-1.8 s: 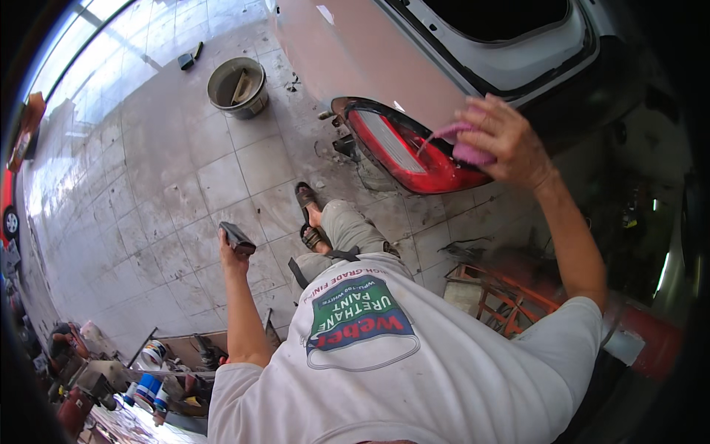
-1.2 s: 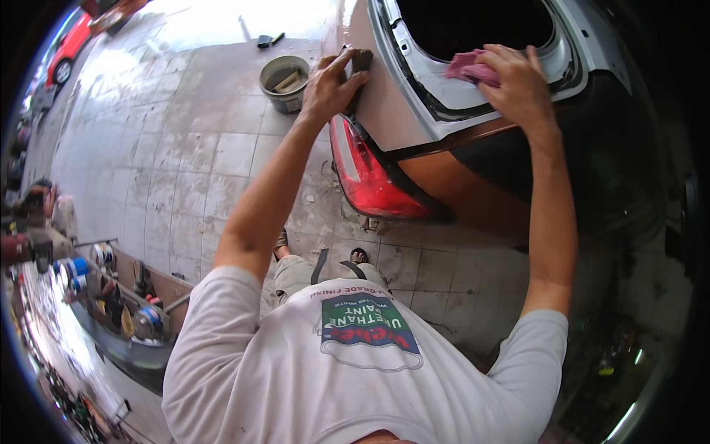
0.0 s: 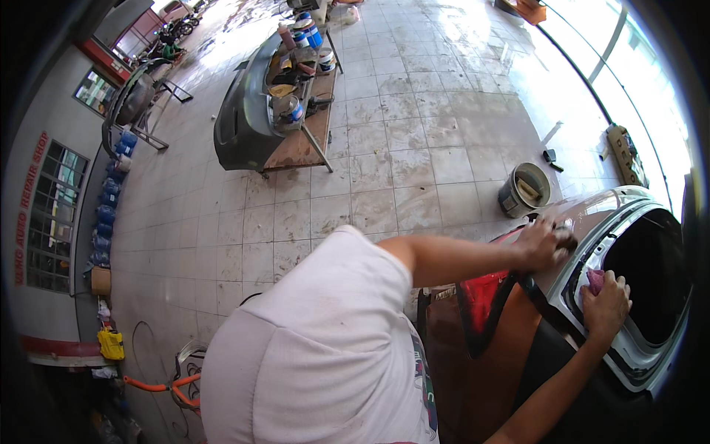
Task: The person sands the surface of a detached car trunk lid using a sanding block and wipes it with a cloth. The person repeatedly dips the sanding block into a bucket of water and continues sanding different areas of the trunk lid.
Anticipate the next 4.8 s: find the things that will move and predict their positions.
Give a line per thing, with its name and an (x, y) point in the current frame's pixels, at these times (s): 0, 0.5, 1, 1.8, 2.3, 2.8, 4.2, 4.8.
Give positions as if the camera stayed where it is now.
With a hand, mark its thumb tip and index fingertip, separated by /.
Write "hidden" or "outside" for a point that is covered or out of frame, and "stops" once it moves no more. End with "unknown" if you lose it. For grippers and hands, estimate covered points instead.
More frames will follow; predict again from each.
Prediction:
black sanding block: (565, 240) (574, 234) (571, 260) (565, 222) (553, 249) (543, 278) (560, 263) (548, 253)
pink cloth: (596, 281) (600, 280) (598, 289) (594, 279) (595, 293) (593, 291) (589, 291) (592, 298)
left hand: (559, 265)/(568, 244) (571, 255)/(574, 235) (561, 278)/(571, 251) (556, 237)/(564, 217) (543, 258)/(556, 235) (531, 285)/(556, 267) (550, 265)/(572, 247) (539, 266)/(559, 245)
right hand: (590, 293)/(606, 283) (594, 292)/(610, 283) (591, 299)/(609, 289) (586, 288)/(603, 282) (587, 297)/(604, 293) (584, 297)/(601, 294) (580, 299)/(597, 296) (585, 301)/(600, 304)

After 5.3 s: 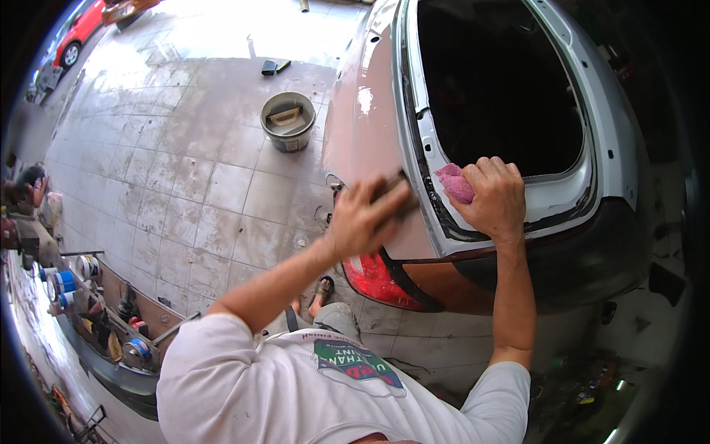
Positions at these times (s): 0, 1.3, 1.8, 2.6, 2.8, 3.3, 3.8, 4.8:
black sanding block: (399, 194) (386, 51) (389, 47) (385, 45) (378, 29) (384, 32) (358, 46) (339, 80)
pink cloth: (455, 183) (455, 188) (455, 186) (457, 195) (457, 194) (462, 198) (463, 190) (400, 88)
left hand: (391, 211)/(401, 176) (382, 70)/(388, 46) (386, 70)/(395, 45) (375, 60)/(391, 42) (380, 46)/(390, 28) (385, 51)/(394, 29) (362, 68)/(364, 42) (348, 84)/(335, 76)
right hand: (450, 188)/(467, 180) (451, 195)/(468, 183) (450, 194)/(469, 186) (453, 202)/(470, 190) (452, 201)/(472, 190) (456, 203)/(473, 189) (459, 196)/(471, 182) (382, 99)/(402, 68)

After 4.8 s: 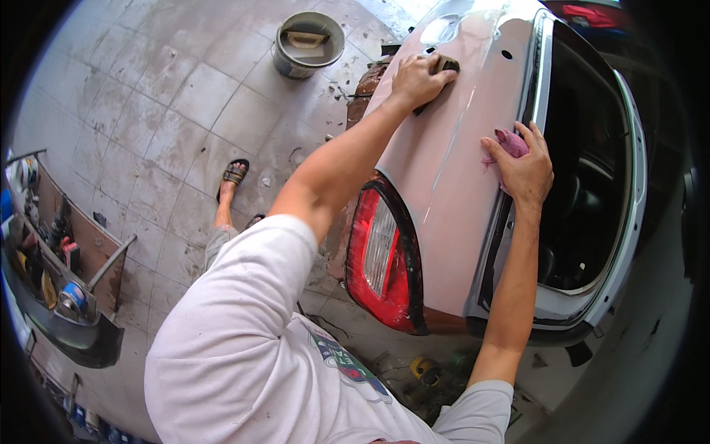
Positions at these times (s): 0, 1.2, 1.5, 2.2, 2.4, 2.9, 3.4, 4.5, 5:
black sanding block: (444, 73) (386, 170) (422, 62) (381, 132) (395, 97) (396, 82) (422, 59) (414, 56) (411, 74)
pink cloth: (509, 144) (517, 182) (519, 170) (519, 188) (520, 185) (525, 188) (547, 119) (551, 105) (559, 109)
left hand: (455, 89)/(438, 64) (397, 177)/(390, 138) (429, 73)/(414, 55) (391, 138)/(379, 113) (399, 105)/(387, 86) (401, 89)/(389, 72) (425, 64)/(417, 50) (416, 64)/(406, 51) (412, 85)/(402, 69)
right hand: (488, 142)/(520, 125) (492, 180)/(522, 157) (493, 170)/(523, 146) (491, 188)/(525, 163) (490, 185)/(524, 161) (509, 183)/(525, 168) (537, 116)/(547, 106) (534, 96)/(545, 95) (540, 98)/(553, 102)

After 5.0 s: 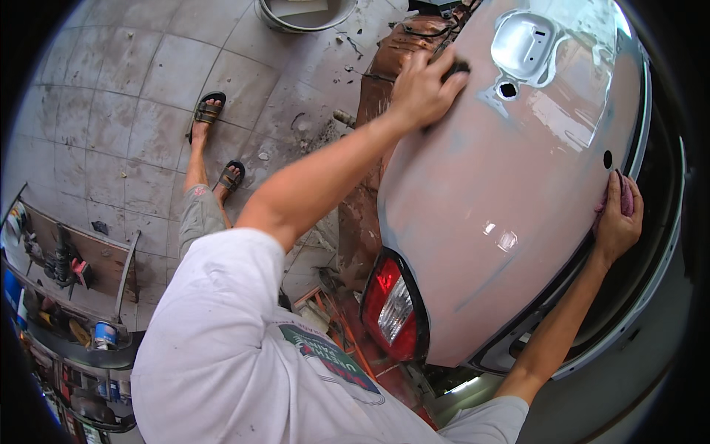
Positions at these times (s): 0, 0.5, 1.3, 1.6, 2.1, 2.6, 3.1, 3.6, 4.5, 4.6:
black sanding block: (455, 71) (473, 31) (423, 120) (464, 16) (188, 35) (111, 131) (137, 84) (151, 63) (297, 79) (310, 85)
pink cloth: (625, 198) (621, 203) (612, 218) (613, 209) (321, 14) (303, 37) (528, 78) (592, 77) (481, 280) (474, 290)
left hand: (456, 92)/(442, 58) (474, 54)/(466, 27) (428, 130)/(427, 94) (463, 15)/(465, 8) (189, 17)/(201, 23) (118, 116)/(118, 123) (146, 65)/(148, 74) (167, 46)/(164, 55) (306, 63)/(312, 58) (323, 74)/(328, 61)
right hand: (613, 173)/(622, 178) (612, 185)/(619, 187) (604, 197)/(612, 198) (613, 191)/(620, 189) (312, 20)/(329, 9) (285, 43)/(291, 45) (531, 105)/(556, 88) (606, 76)/(619, 78) (477, 287)/(485, 271) (468, 299)/(476, 285)

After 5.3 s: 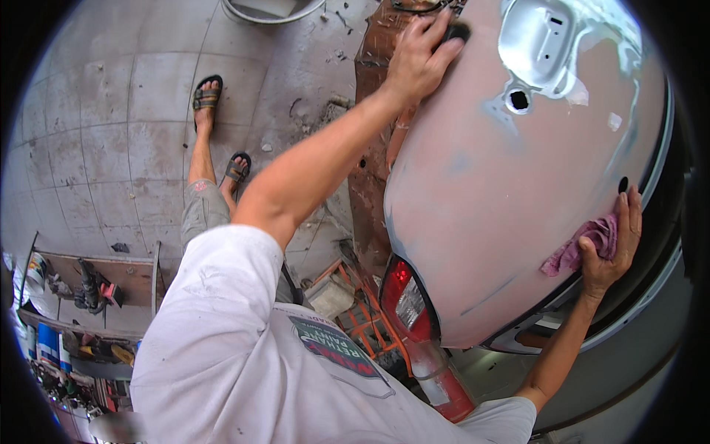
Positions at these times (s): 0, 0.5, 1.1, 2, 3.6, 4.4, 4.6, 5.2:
black sanding block: (454, 36) (453, 56) outside (458, 44) (387, 228) (388, 212) (389, 166) (328, 170)
pink cloth: (586, 243) (580, 246) (581, 251) (573, 255) (607, 209) (608, 206) (609, 201) (579, 172)
left hand: (453, 59)/(442, 22) (457, 71)/(446, 31) outside (461, 55)/(448, 22) (387, 240)/(380, 209) (392, 213)/(383, 187) (391, 179)/(381, 150) (307, 150)/(341, 145)
right hand: (575, 235)/(623, 190) (557, 253)/(616, 193) (547, 267)/(602, 211) (552, 261)/(603, 208) (589, 213)/(622, 182) (596, 209)/(626, 179) (593, 207)/(624, 177) (581, 193)/(606, 175)

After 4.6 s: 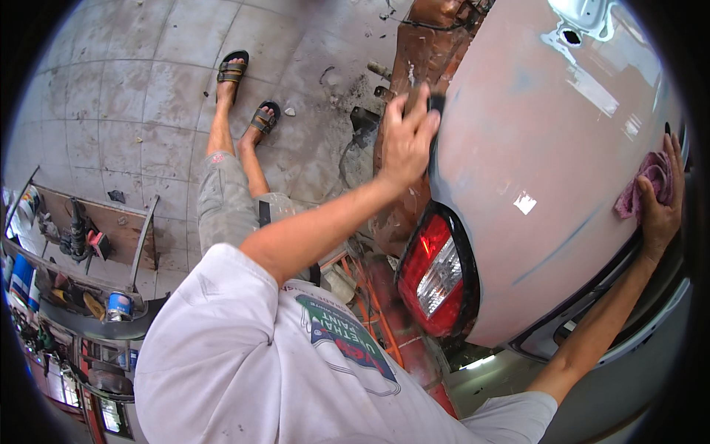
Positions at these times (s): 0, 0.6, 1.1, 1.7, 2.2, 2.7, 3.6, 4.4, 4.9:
black sanding block: (430, 109) (361, 103) (204, 88) outside outside outside hidden hidden outside
pink cloth: (649, 182) (619, 151) (482, 266) (507, 104) outside outside hidden hidden hidden
left hand: (431, 123)/(423, 91) (341, 75)/(379, 79) (179, 61)/(218, 60) outside outside outside unknown
right hand: (642, 170)/(666, 138) (632, 149)/(652, 132) (461, 294)/(501, 282) (529, 80)/(565, 65) outside outside/(324, 9) unknown

